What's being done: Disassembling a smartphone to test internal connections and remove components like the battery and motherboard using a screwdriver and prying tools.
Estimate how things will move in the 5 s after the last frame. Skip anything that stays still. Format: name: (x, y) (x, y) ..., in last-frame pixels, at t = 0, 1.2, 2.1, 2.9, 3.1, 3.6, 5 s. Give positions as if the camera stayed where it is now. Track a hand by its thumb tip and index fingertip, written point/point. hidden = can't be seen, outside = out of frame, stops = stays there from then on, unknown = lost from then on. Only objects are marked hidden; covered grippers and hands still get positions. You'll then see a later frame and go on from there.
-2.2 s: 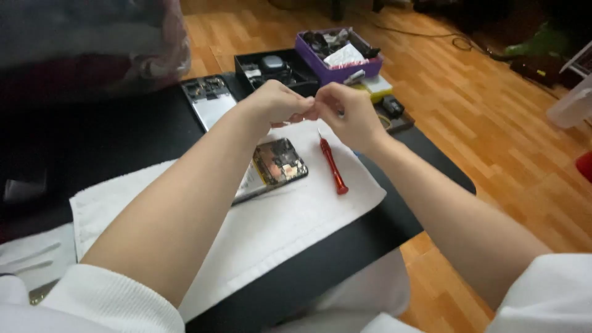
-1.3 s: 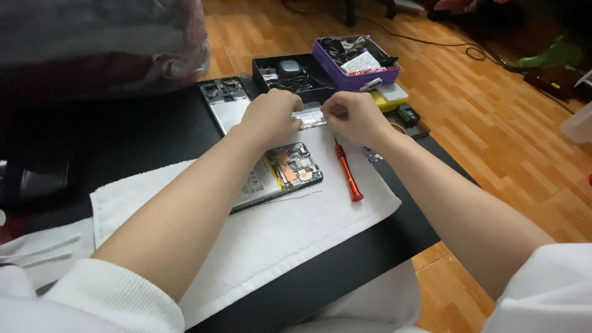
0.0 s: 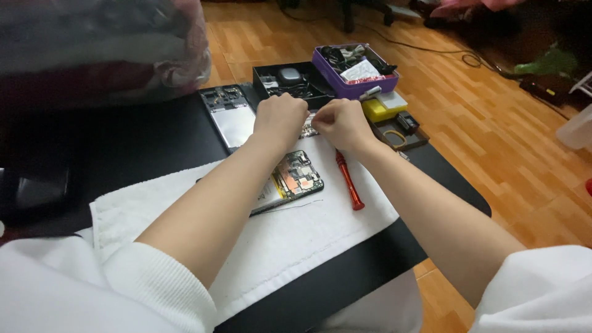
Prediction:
red precision screwdriver: (348, 179) (348, 179) (348, 179) (348, 179) (348, 179) (348, 179) (247, 134)
opened smartphone with exposed battery: (278, 182) (278, 182) (264, 179) (267, 182) (268, 184) (261, 183) (257, 196)
phone motherboard with copper shielding: (300, 174) (300, 174) (290, 179) (297, 188) (297, 197) (292, 200) (275, 304)
small clear plastic screw box: (309, 125) (310, 129) (306, 143) stops
left hand: (296, 113)/(298, 123) (288, 137)/(301, 131) (261, 161)/(266, 151) (267, 167)/(270, 157) (267, 167)/(271, 158) (258, 166)/(268, 159) (218, 221)/(217, 172)
right hand: (315, 123)/(310, 118) (317, 133)/(309, 127) (283, 191)/(291, 179) (292, 200)/(292, 176) (295, 203)/(294, 180) (300, 193)/(294, 176) (212, 183)/(221, 186)

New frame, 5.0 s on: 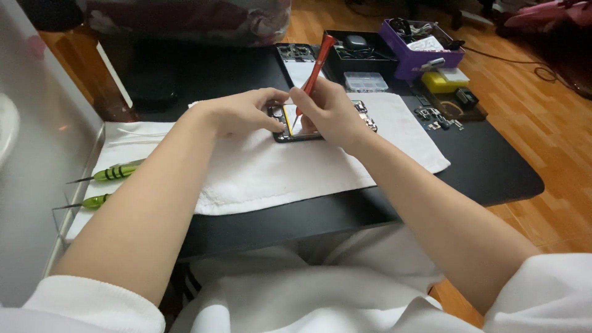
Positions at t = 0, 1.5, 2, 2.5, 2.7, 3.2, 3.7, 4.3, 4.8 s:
red precision screwdriver: (314, 74) (301, 74) (302, 75) (302, 78) (303, 75) (295, 77) (302, 76) stops
right hand: (289, 89)/(292, 99) (276, 83)/(281, 102) (287, 107)/(290, 109) (276, 83)/(277, 102) (278, 95)/(293, 99) (289, 108)/(283, 113) (276, 84)/(295, 101) (301, 111)/(290, 117) (283, 102)/(296, 106)

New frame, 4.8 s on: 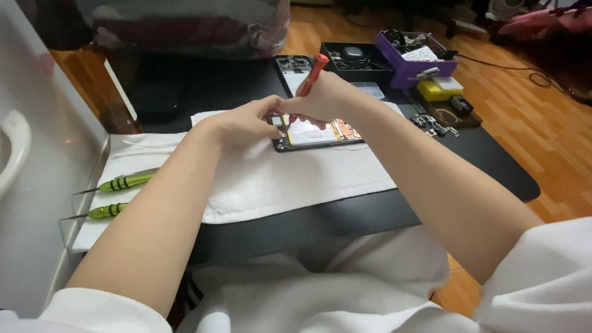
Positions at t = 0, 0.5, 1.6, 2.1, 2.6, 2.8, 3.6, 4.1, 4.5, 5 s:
left hand: (279, 135)/(292, 116) (280, 133)/(301, 126) (284, 133)/(295, 129) (282, 136)/(292, 134) (286, 135)/(291, 134) (283, 135)/(291, 133) (285, 137)/(294, 134) (283, 137)/(292, 134) (283, 135)/(285, 139) (284, 136)/(291, 136)
right hand: (285, 112)/(297, 116) (294, 123)/(286, 128) (284, 114)/(276, 114) (286, 121)/(292, 116) (298, 125)/(281, 120) (297, 119)/(287, 121) (292, 126)/(297, 118) (283, 114)/(276, 111) (291, 100)/(304, 112) (291, 122)/(287, 112)

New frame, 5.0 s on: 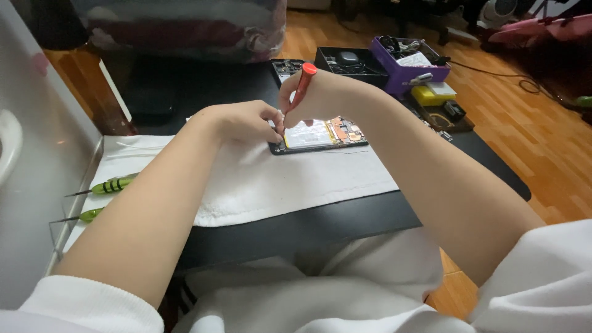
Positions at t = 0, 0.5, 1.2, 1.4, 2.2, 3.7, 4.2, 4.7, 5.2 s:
red precision screwdriver: (298, 96) (327, 96) (349, 114) (349, 114) (347, 115) (349, 99) (339, 81) (305, 92) (304, 92)
left hand: (279, 141)/(286, 141) (279, 144)/(285, 142) (276, 139)/(283, 137) (269, 142)/(279, 136) (278, 138)/(280, 129) (280, 133)/(278, 141) (281, 135)/(278, 140) (277, 140)/(276, 128) (268, 149)/(276, 127)
right hand: (286, 128)/(282, 117) (315, 119)/(305, 115) (332, 120)/(326, 113) (332, 120)/(325, 113) (330, 119)/(322, 113) (328, 105)/(329, 102) (319, 83)/(322, 90) (285, 101)/(294, 106) (282, 105)/(289, 103)

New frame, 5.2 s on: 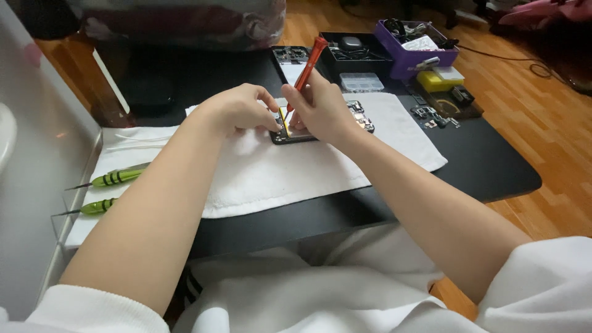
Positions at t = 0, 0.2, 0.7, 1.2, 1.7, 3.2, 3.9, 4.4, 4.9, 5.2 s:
red precision screwdriver: (304, 76) (305, 76) (311, 79) (310, 79) (298, 75) (299, 72) (317, 84) (320, 87) stops
left hand: (268, 137)/(276, 114) (269, 135)/(281, 117) (272, 136)/(283, 125) (274, 135)/(282, 128) (272, 134)/(282, 126) (275, 128)/(281, 130) (281, 135)/(285, 128) (276, 137)/(279, 127) (277, 138)/(287, 127) (279, 136)/(289, 127)
right hand: (281, 90)/(289, 88) (283, 93)/(289, 91) (287, 92)/(292, 93) (288, 91)/(293, 92) (274, 97)/(284, 95) (285, 102)/(288, 100) (286, 103)/(295, 99) (291, 102)/(300, 101) stops

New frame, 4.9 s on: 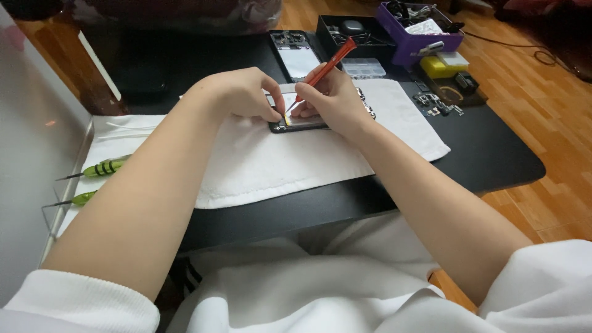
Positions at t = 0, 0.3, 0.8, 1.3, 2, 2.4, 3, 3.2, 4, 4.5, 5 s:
red precision screwdriver: (321, 74) (322, 74) (324, 72) (327, 69) (328, 69) (330, 69) (330, 69) (330, 69) (337, 112) (359, 99) (359, 99)
left hand: (276, 127)/(286, 116) (277, 125)/(288, 116) (275, 108)/(278, 111) (277, 114)/(279, 109) (264, 112)/(279, 111) (275, 115)/(281, 108) (274, 113)/(279, 102) (276, 111)/(280, 104) (274, 98)/(274, 104) (341, 68)/(331, 84) (365, 68)/(358, 83)
right hand: (291, 89)/(299, 86) (290, 89)/(299, 86) (290, 86)/(298, 84) (296, 81)/(301, 79) (302, 75)/(304, 80) (301, 80)/(300, 77) (299, 81)/(299, 77) (301, 81)/(301, 76) (342, 100)/(321, 96) (356, 70)/(355, 58) (378, 68)/(375, 64)

